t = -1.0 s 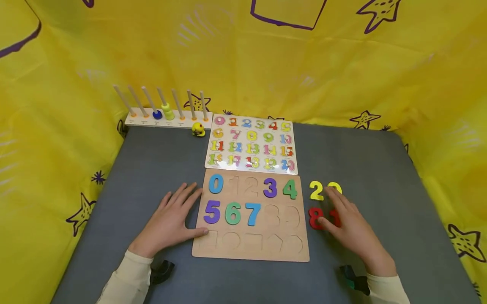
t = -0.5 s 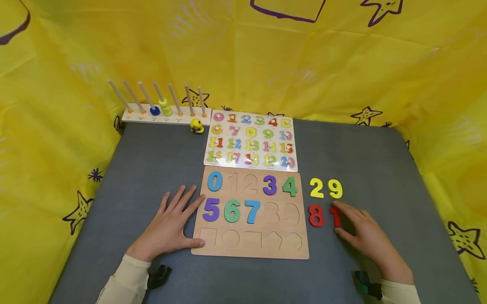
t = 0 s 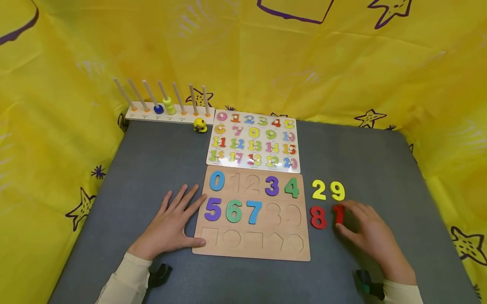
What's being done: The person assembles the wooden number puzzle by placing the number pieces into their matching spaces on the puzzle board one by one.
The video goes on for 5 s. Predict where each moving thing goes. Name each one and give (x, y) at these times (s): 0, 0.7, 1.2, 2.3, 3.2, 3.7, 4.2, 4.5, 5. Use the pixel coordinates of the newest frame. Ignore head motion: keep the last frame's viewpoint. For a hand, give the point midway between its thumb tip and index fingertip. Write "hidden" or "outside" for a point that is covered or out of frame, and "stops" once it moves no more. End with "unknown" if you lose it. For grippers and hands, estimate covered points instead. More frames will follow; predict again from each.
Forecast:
red wooden number 1: (339, 215) (246, 193) (236, 184) stops
red wooden number 8: (318, 217) (318, 217) (318, 217) (318, 217) (317, 218) (315, 214) (277, 215) (273, 214) (273, 214)
right hand: (336, 217) (243, 194) (230, 187) (304, 191) (316, 225) (312, 220) (275, 221) (268, 220) (269, 221)

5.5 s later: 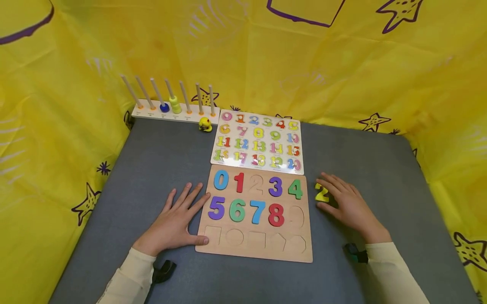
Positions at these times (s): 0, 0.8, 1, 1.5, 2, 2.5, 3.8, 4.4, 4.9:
yellow wooden number 2: (322, 193) (316, 186) (303, 184) (267, 183) (256, 184) stops
yellow wooden number 9: (340, 194) (340, 194) (340, 194) (340, 194) (340, 194) (340, 194) (341, 193) (340, 194) (328, 193)
right hand: (314, 196) (315, 192) (302, 189) (266, 188) (253, 188) (253, 188) (340, 198) (335, 196) (323, 198)

